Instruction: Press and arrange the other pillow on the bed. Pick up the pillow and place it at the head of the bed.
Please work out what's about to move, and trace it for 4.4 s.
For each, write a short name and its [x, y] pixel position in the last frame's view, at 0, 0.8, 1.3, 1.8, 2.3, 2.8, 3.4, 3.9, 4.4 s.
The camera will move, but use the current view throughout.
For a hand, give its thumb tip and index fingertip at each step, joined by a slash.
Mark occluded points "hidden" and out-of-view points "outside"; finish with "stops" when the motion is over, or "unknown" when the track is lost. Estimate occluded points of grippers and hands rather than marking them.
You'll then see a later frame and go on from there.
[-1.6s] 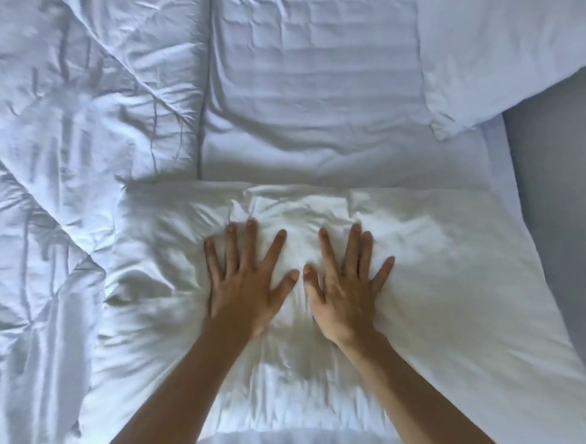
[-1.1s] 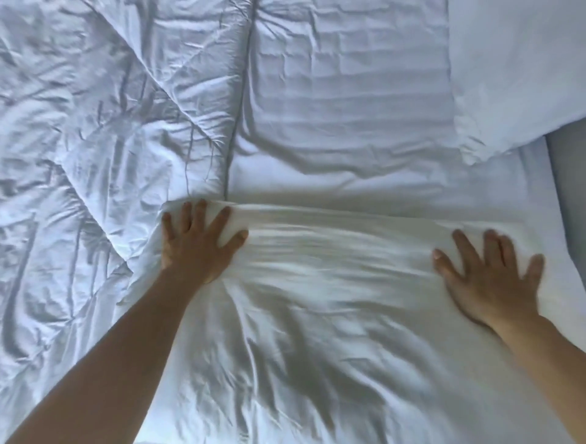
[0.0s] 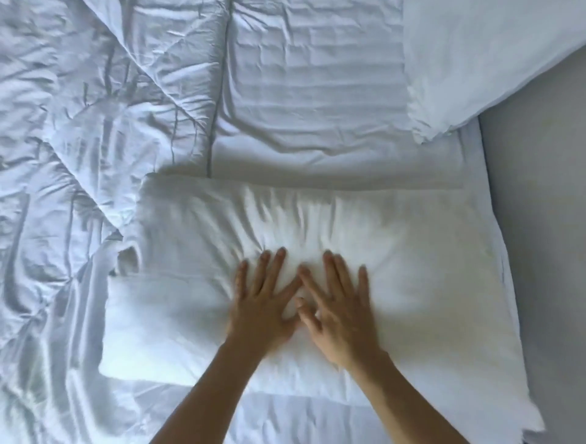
white pillow: [316, 288] [309, 292] [298, 286] [309, 281] [310, 270] [127, 437] [202, 404] outside hidden
left hand: [298, 304]/[298, 268] [195, 322]/[178, 291] [280, 261]/[274, 233] [222, 185]/[213, 174] [201, 152]/[174, 172] outside outside/[1, 287] outside unknown
right hand: [305, 300]/[305, 270] [374, 331]/[397, 299] [294, 256]/[301, 227] [336, 191]/[347, 187] [396, 168]/[438, 195] outside [410, 403]/[453, 409] outside unknown

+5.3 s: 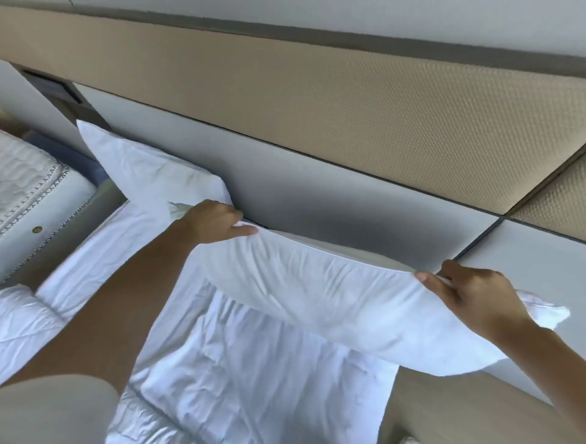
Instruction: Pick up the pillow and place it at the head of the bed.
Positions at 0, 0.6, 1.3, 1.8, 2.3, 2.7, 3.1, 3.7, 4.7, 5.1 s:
white pillow: [353, 298] [342, 272] [316, 254] [326, 259] [291, 245] [290, 233] [283, 220] [280, 230] [344, 263] [359, 276]
left hand: [255, 227]/[222, 224] [269, 213]/[259, 204] [231, 187]/[235, 188] [240, 197]/[245, 189] [212, 215]/[205, 203] [240, 262]/[244, 259] [240, 239]/[243, 241] [234, 250]/[234, 247] [378, 310]/[357, 307] [402, 329]/[382, 323]
right hand: [424, 273]/[461, 288] [410, 269]/[433, 279] [383, 241]/[409, 257] [399, 235]/[427, 253] [274, 202]/[287, 199] [230, 170]/[242, 174] [237, 165]/[248, 172] [232, 178]/[241, 174] [352, 238]/[359, 231] [399, 239]/[413, 239]

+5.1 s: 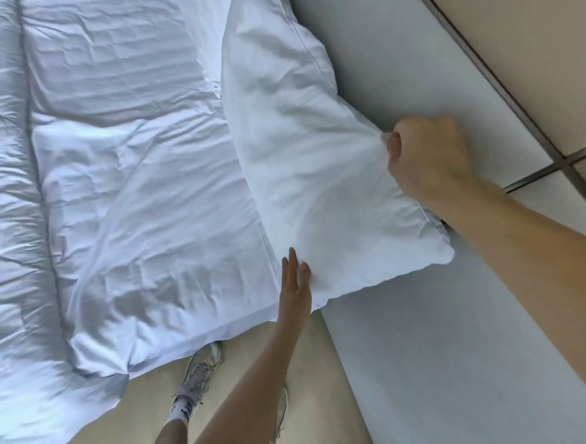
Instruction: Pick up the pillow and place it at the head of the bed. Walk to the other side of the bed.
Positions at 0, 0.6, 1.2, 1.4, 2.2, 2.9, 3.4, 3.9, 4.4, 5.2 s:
white pillow: [307, 165] [310, 167] [302, 167] [300, 171] [311, 179] [304, 178] [304, 172] [304, 172] [304, 172] hidden
left hand: [304, 263]/[292, 246] [319, 306]/[320, 300] [286, 263]/[288, 265] [284, 140]/[304, 110] outside outside [192, 30]/outside outside unknown
right hand: [385, 131]/[401, 149] [405, 176]/[439, 201] [416, 199]/[442, 223] [411, 213]/[431, 233] [461, 203]/[445, 215] [450, 263]/[441, 257] [356, 98]/[421, 61] outside/[101, 176] unknown

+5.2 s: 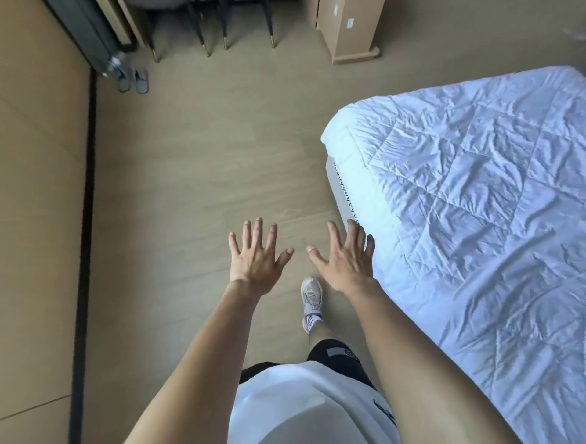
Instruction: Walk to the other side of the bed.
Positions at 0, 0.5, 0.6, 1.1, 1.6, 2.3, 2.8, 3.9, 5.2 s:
left hand: [289, 249]/[271, 224] [290, 140]/[273, 129] [289, 123]/[273, 114] [279, 37]/[270, 34] outside outside outside outside outside
right hand: [311, 248]/[333, 225] [308, 139]/[323, 123] [306, 124]/[320, 110] [294, 35]/[312, 30] outside outside outside outside outside

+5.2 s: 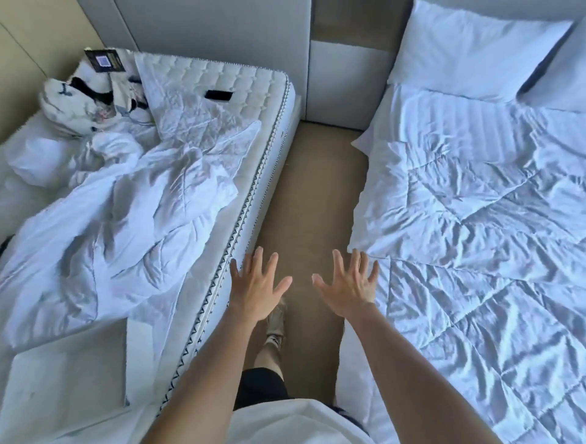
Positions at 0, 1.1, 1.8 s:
left hand: [289, 276]/[272, 253] [380, 61]/[374, 56] [441, 0]/outside
right hand: [316, 274]/[338, 250] [405, 73]/[424, 73] [472, 25]/[492, 22]

